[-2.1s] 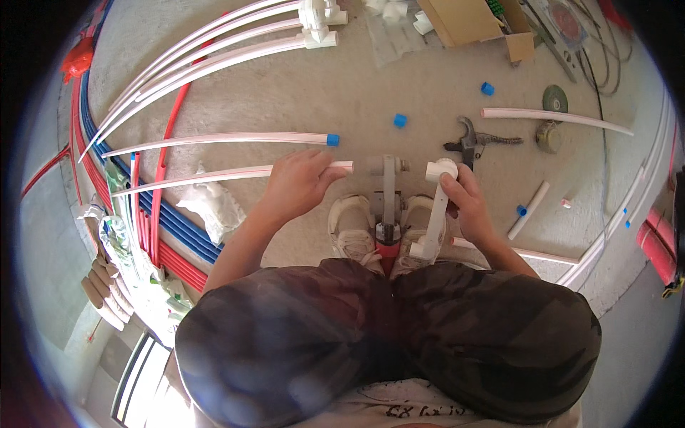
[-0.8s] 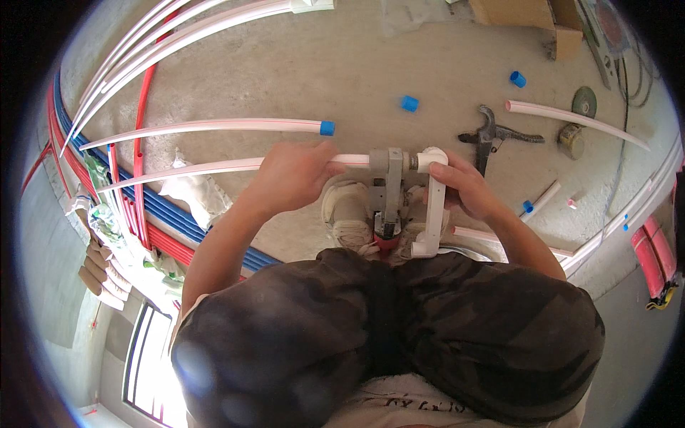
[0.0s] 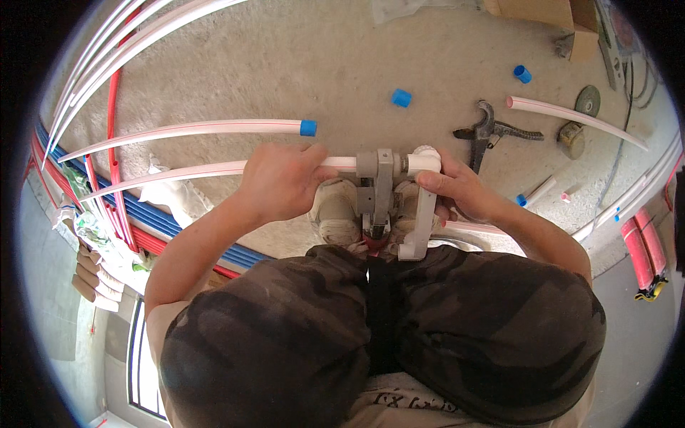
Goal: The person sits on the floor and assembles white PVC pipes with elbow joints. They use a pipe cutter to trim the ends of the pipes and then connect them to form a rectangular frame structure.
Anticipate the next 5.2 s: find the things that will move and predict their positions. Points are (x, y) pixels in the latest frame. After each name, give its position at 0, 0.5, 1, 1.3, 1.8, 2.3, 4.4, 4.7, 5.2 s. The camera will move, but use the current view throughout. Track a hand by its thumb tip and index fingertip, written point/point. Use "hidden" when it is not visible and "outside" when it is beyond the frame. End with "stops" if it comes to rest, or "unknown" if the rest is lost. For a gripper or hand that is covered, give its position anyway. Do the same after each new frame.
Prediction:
white double-elbow pipe fitting: (424, 209) (424, 208) (425, 207) (423, 207) (422, 210) (423, 205) (420, 204) (422, 203) (417, 191)
left hand: (330, 173)/(311, 167) (331, 171)/(312, 165) (331, 171)/(310, 167) (320, 174)/(305, 166) (328, 175)/(306, 173) (327, 172)/(302, 170) (336, 173)/(313, 171) (338, 173)/(316, 170) (339, 154)/(313, 154)
right hand: (420, 172)/(418, 170) (418, 172)/(412, 170) (426, 178)/(410, 168) (421, 184)/(413, 171) (408, 190)/(409, 175) (419, 136)/(406, 152) (418, 131)/(409, 150) (420, 133)/(407, 147) (416, 120)/(410, 138)

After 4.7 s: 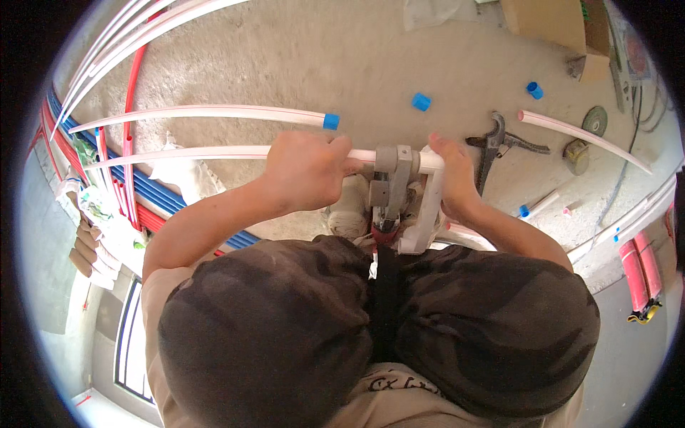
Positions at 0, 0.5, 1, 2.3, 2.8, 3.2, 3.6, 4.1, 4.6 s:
white pipe with red stripe: (230, 152) (227, 151) (214, 147) (231, 147) (229, 150) (212, 153) (212, 179) (239, 189) (241, 195)
white double-elbow pipe fitting: (430, 203) (427, 192) (433, 186) (428, 201) (429, 201) (434, 203) (436, 207) (496, 229) (514, 267)
left hand: (355, 166)/(333, 161) (357, 148)/(332, 145) (362, 147)/(341, 143) (356, 161)/(333, 155) (357, 160)/(331, 153) (331, 149)/(309, 149) (322, 176)/(299, 169) (369, 192)/(343, 181) (432, 202)/(400, 188)
right hand: (434, 137)/(420, 149) (432, 124)/(425, 140) (435, 120)/(430, 138) (433, 130)/(424, 148) (423, 164)/(417, 146) (429, 164)/(423, 146) (433, 165)/(423, 152) (502, 198)/(492, 168) (551, 195)/(515, 178)

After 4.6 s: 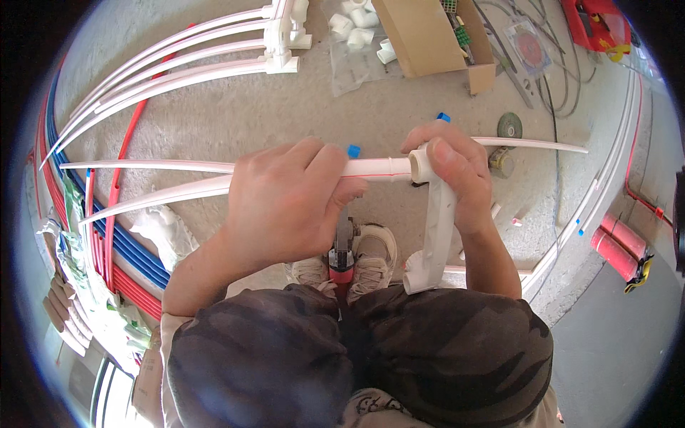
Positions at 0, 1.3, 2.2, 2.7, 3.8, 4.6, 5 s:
white pipe with red stripe: (225, 185) (217, 185) (230, 182) (258, 190) (272, 203) (271, 186) (209, 172)
white double-elbow pipe fitting: (439, 223) (418, 224) (415, 224) (458, 185) (474, 198) (473, 174) (546, 52)
left hand: (356, 188)/(330, 178) (357, 197)/(340, 183) (365, 195)/(350, 179) (269, 196)/(254, 192) (287, 210)/(264, 206) (280, 188)/(258, 187) (224, 174)/(175, 136)
right hand: (434, 149)/(413, 158) (407, 161)/(402, 161) (409, 158)/(404, 159) (460, 142)/(447, 152) (481, 164)/(465, 172) (479, 123)/(464, 141) (586, 89)/(531, 68)

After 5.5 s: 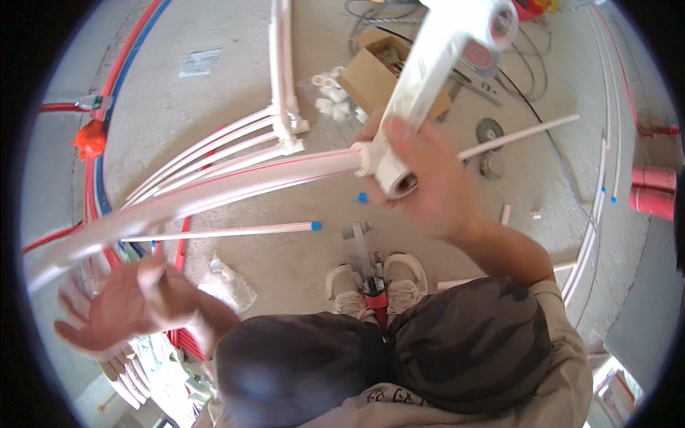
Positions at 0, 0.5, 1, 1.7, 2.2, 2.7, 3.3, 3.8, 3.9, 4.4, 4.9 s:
white pipe with red stripe: (161, 209) (153, 240) (149, 268) (157, 127) (260, 146) (321, 162) (210, 120) (138, 121) (146, 126) (191, 172) (188, 143)
white double-elbow pipe fitting: (423, 80) (420, 217) (427, 238) (364, 176) (427, 215) (438, 219) (416, 202) (262, 268) (301, 263) (345, 267) (355, 257)
left hand: (148, 248)/(79, 258) (85, 245)/(154, 252) (101, 278)/(166, 283) (113, 81)/(143, 135) (196, 57)/(219, 126) (247, 57)/(261, 110) (238, 89)/(261, 139) (149, 92)/(189, 111) (157, 102)/(196, 123) (224, 145)/(239, 180) (246, 137)/(253, 177)
right hand: (397, 124)/(368, 143) (352, 292)/(343, 226) (365, 307)/(358, 231) (336, 192)/(290, 195) (386, 203)/(338, 248) (401, 195)/(352, 243) (381, 203)/(350, 254) (342, 261)/(341, 186) (318, 271)/(316, 215) (333, 279)/(336, 247) (338, 277)/(346, 245)

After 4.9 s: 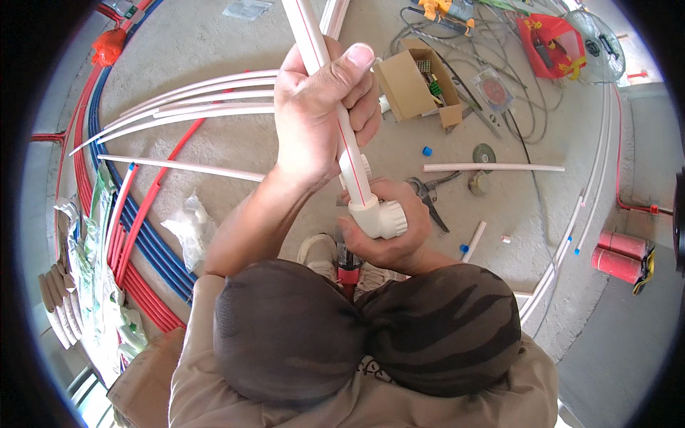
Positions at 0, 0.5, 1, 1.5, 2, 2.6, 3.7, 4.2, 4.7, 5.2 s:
white pipe with red stripe: (305, 27) (325, 59) (334, 80) (281, 103) (229, 127) (168, 181) (155, 178) (159, 139) (165, 144) (168, 100)
white double-elbow pipe fitting: (369, 203) (384, 227) (387, 238) (378, 242) (378, 152) (370, 142) (389, 134) (412, 169) (417, 190) (377, 158)
left hand: (364, 46)/(339, 82) (392, 47)/(353, 80) (460, 129)/(390, 127) (418, 175)/(348, 152) (349, 194)/(311, 171) (283, 230)/(281, 195) (159, 234)/(252, 188) (160, 140)/(230, 162) (172, 123)/(220, 157) (186, 67)/(219, 92)
right hand: (344, 222)/(366, 187) (346, 241)/(368, 206) (347, 247)/(364, 215) (340, 247)/(369, 218) (337, 232)/(367, 200) (331, 225)/(362, 212) (407, 207)/(439, 148) (373, 193)/(343, 165) (354, 199)/(339, 170) (375, 148)/(364, 128)

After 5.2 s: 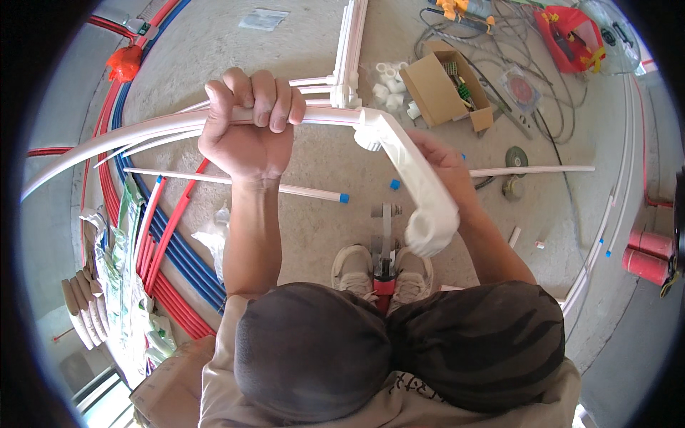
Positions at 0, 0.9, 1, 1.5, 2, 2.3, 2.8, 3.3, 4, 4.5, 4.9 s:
white pipe with red stripe: (187, 122) (221, 148) (222, 147) (282, 100) (296, 114) (306, 115) (293, 114) stops
white double-elbow pipe fitting: (412, 171) (389, 190) (393, 171) (440, 178) (442, 184) (440, 181) (438, 174) (438, 174) (431, 170) stops
white pipe with blue end cap: (227, 180) (227, 180) (227, 180) (227, 180) (227, 180) (227, 180) (227, 180) (239, 171) (259, 116) (267, 117) (328, 128)
left hand: (203, 86)/(241, 110) (273, 138)/(295, 151) (270, 109)/(288, 135) (296, 86)/(308, 89) (359, 107)/(355, 109) (361, 110)/(360, 114) (329, 174)/(331, 164) (294, 177)/(282, 181) (350, 140)/(302, 137) (361, 137)/(321, 139) (278, 107)/(253, 123)
right hand: (408, 159)/(395, 137) (411, 176)/(412, 146) (412, 177)/(420, 144) (419, 197)/(411, 178) (439, 185)/(424, 192) (435, 181)/(424, 188) (426, 182)/(428, 179) (426, 180)/(431, 174) (441, 176)/(452, 145) (417, 226)/(413, 185) (468, 166)/(467, 151)

